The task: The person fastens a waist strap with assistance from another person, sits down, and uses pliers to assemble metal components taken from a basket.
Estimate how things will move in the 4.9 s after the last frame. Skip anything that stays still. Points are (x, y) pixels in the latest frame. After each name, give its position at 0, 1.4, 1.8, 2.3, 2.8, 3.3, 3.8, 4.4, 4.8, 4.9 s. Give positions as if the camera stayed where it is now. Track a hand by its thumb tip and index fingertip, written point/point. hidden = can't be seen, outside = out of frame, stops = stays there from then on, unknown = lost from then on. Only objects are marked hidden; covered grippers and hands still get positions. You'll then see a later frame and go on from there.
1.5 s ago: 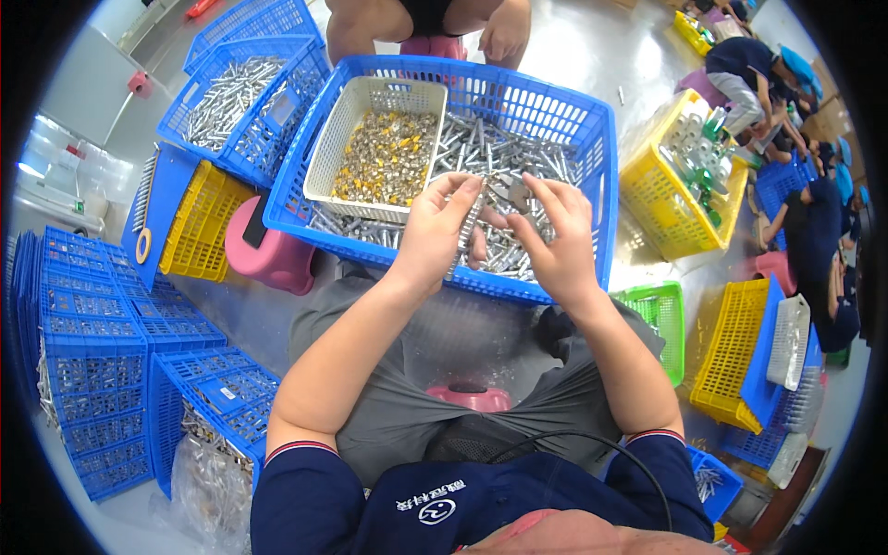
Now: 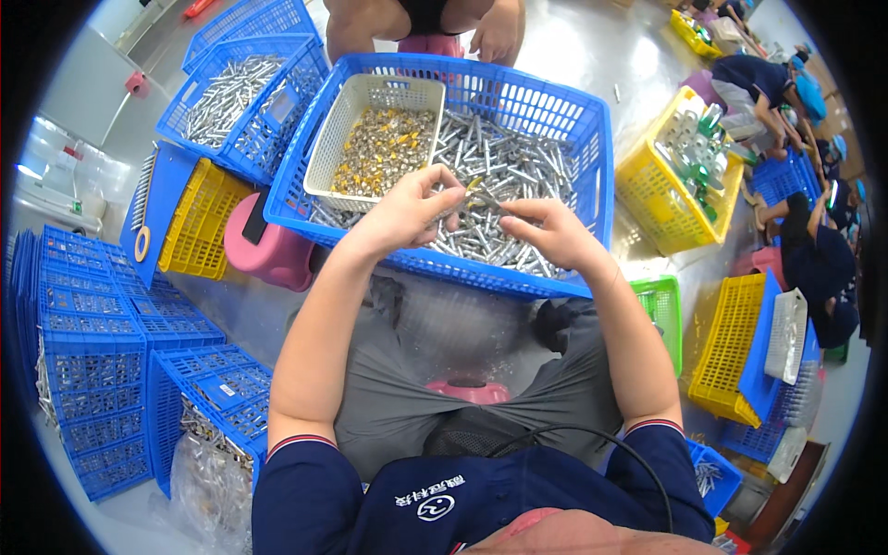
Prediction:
grey metal pliers: (502, 208) (487, 223) (489, 216) (487, 219) (511, 203) (512, 198) (541, 196) (528, 192) (501, 208) (502, 213)
silver metal tube: (458, 197) (443, 171) (450, 172) (406, 150) (385, 158) hidden hidden hidden hidden hidden
left hand: (464, 191)/(458, 197) (452, 158)/(457, 165) (474, 178)/(476, 181) (420, 132)/(428, 143) (394, 143)/(406, 144) (146, 47)/(140, 45) (533, 227)/(529, 195) (481, 183)/(479, 182) (455, 238)/(448, 218) (445, 247)/(440, 225)
right hand: (506, 220)/(501, 217) (497, 203)/(460, 232) (494, 202)/(462, 227) (494, 198)/(464, 222) (524, 182)/(495, 198) (524, 174)/(498, 188) (568, 161)/(547, 158) (519, 173)/(513, 181) (505, 179)/(494, 193) (498, 187)/(486, 200)

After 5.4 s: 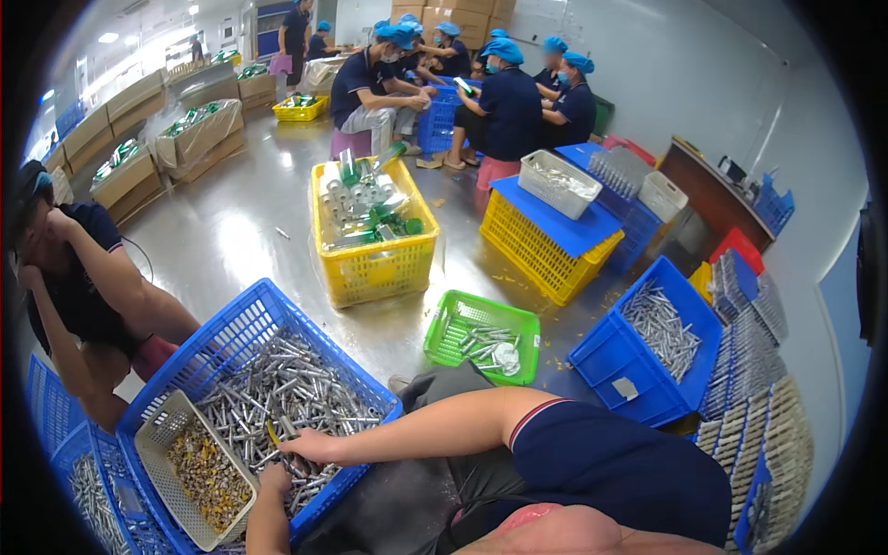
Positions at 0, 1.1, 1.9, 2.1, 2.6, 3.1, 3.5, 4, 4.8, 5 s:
grey metal pliers: hidden (266, 411) (259, 424) (253, 441) (248, 436) (252, 438) (248, 439) (256, 439) (257, 442) (254, 449)
silver metal tube: hidden (254, 481) (248, 474) (247, 483) (247, 482) (241, 485) (235, 477) (235, 467) (235, 488) (230, 488)
left hand: (292, 477)/(283, 469) (255, 476)/(251, 472) (233, 467)/(236, 453) (228, 475)/(235, 459) (228, 474)/(248, 467) (225, 474)/(244, 470) (237, 467)/(245, 464) (236, 463)/(231, 452) (213, 482)/(226, 458) (215, 485)/(234, 483)
right hand: (278, 446)/(287, 456) (252, 429)/(255, 431) (254, 444)/(267, 429) (260, 451)/(258, 422) (261, 443)/(247, 412) (269, 447)/(253, 423) (266, 446)/(247, 422) (262, 448)/(275, 440) (266, 460)/(279, 458) (265, 456)/(258, 433)

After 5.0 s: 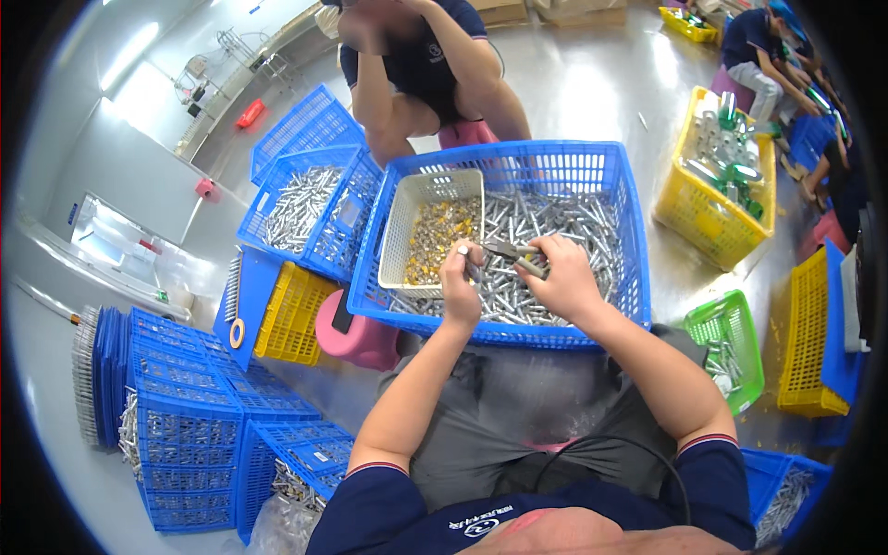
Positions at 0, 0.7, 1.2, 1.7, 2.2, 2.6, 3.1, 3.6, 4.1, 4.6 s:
grey metal pliers: (519, 255) (515, 258) (521, 258) (521, 266) (544, 255) (518, 264) (519, 271) (527, 285) (537, 249) (517, 263)
silver metal tube: (469, 264) (478, 263) (483, 261) (483, 254) (470, 266) (474, 258) (478, 266) (478, 288) (451, 267) (473, 286)
left hand: (460, 252)/(476, 264) (470, 257)/(489, 263) (480, 255)/(488, 272) (479, 253)/(485, 254) (469, 267)/(479, 269) (474, 263)/(480, 266) (479, 268)/(484, 273) (489, 279)/(480, 288) (434, 240)/(437, 231) (462, 251)/(466, 226)
right hand: (522, 267)/(534, 248) (531, 272)/(537, 247) (537, 271)/(543, 252) (527, 288)/(537, 294) (536, 262)/(547, 253) (523, 279)/(537, 254) (525, 286)/(536, 265) (523, 267)/(526, 297) (527, 263)/(534, 270) (519, 283)/(535, 257)

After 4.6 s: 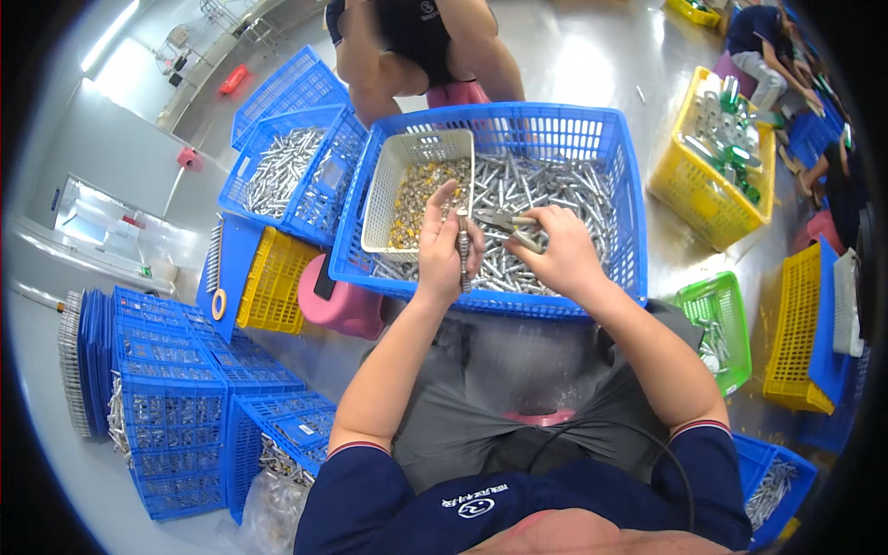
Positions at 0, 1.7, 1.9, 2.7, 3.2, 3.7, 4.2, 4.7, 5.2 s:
grey metal pliers: (511, 225) (527, 219) (530, 225) (516, 247) (495, 260) (485, 253) (487, 253) (485, 290) (495, 281)
silver metal tube: (463, 248) (470, 226) (467, 221) (478, 216) (448, 219) (439, 222) (440, 215) (402, 206) (412, 222)
left hand: (452, 210)/(457, 184) (477, 230)/(479, 220) (472, 226)/(469, 217) (459, 215)/(482, 229) (473, 223)/(482, 221) (459, 206)/(467, 210) (459, 203)/(463, 214) (403, 202)/(408, 217) (431, 219)/(432, 233)
right hand: (512, 246)/(530, 219) (518, 229)/(533, 243) (524, 230)/(534, 254) (519, 240)/(517, 291) (499, 271)/(479, 288) (489, 267)/(469, 278) (498, 274)/(472, 270) (488, 316)/(464, 303) (500, 309)/(471, 284)

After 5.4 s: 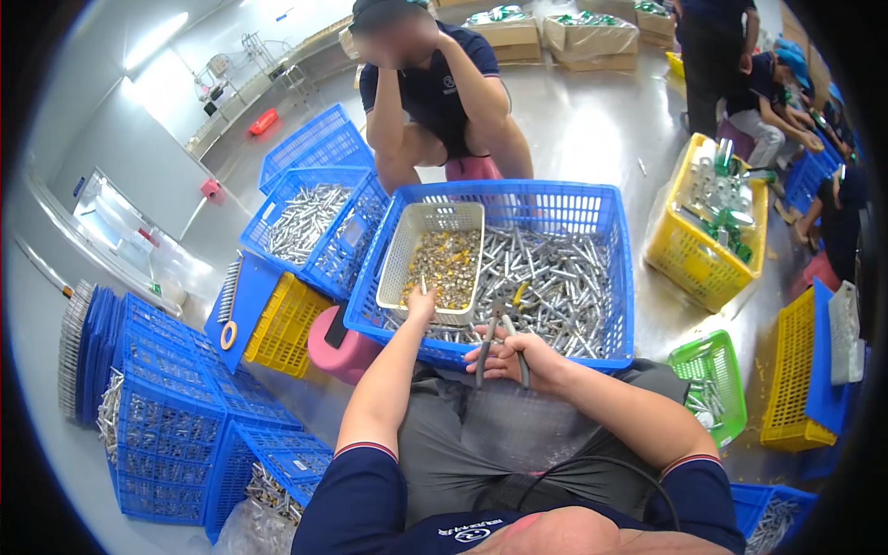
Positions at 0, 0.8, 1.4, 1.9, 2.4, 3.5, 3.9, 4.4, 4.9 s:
grey metal pliers: (499, 330) (506, 318) (498, 310) (528, 298) (531, 309) (538, 298) (556, 262) (547, 277) (526, 275)
silver metal tube: hidden hidden hidden hidden hidden hidden (447, 245) (457, 250) (484, 291)
left hand: (435, 283)/(433, 293) (449, 283)/(443, 283) (277, 218)/(283, 223) (548, 295)/(544, 293) (566, 306)/(564, 305) (552, 299)/(551, 298) (472, 245)/(475, 242) (462, 272)/(462, 269) (468, 276)/(493, 306)
right hand: (502, 355)/(478, 332) (506, 342)/(488, 316) (497, 336)/(472, 309) (519, 312)/(508, 295) (525, 312)/(508, 308) (534, 297)/(518, 294) (542, 272)/(541, 258) (533, 282)/(531, 272) (520, 289)/(533, 255)

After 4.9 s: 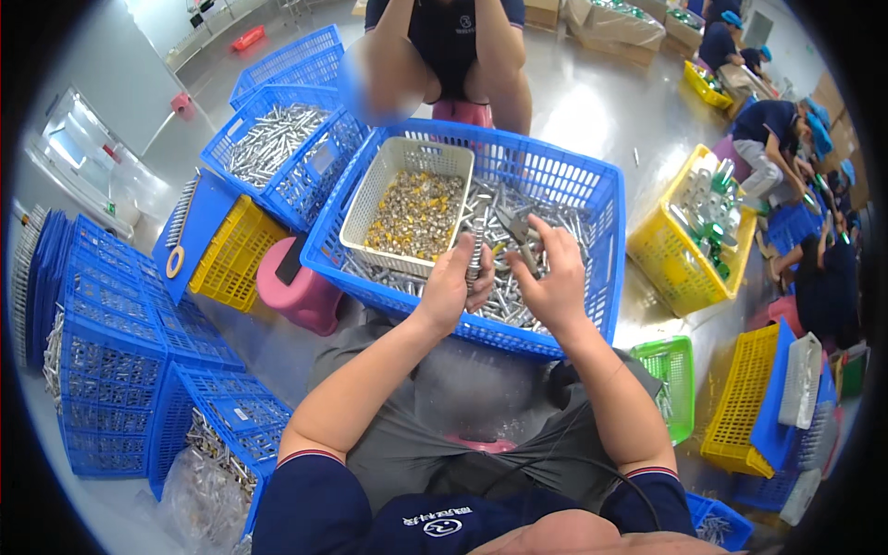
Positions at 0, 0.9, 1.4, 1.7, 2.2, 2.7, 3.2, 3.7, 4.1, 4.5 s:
left hand: (461, 229)/(482, 269) (461, 234)/(486, 259) (457, 236)/(495, 242) (455, 235)/(493, 240) (461, 238)/(498, 250) (467, 236)/(492, 252) stops
right hand: (514, 254)/(536, 220) (522, 251)/(542, 212) (525, 252)/(542, 211) (524, 253)/(540, 212) (522, 253)/(534, 214) (528, 254)/(535, 217) (515, 263)/(519, 229) (508, 266)/(503, 241) (516, 253)/(510, 228) (513, 256)/(524, 217)

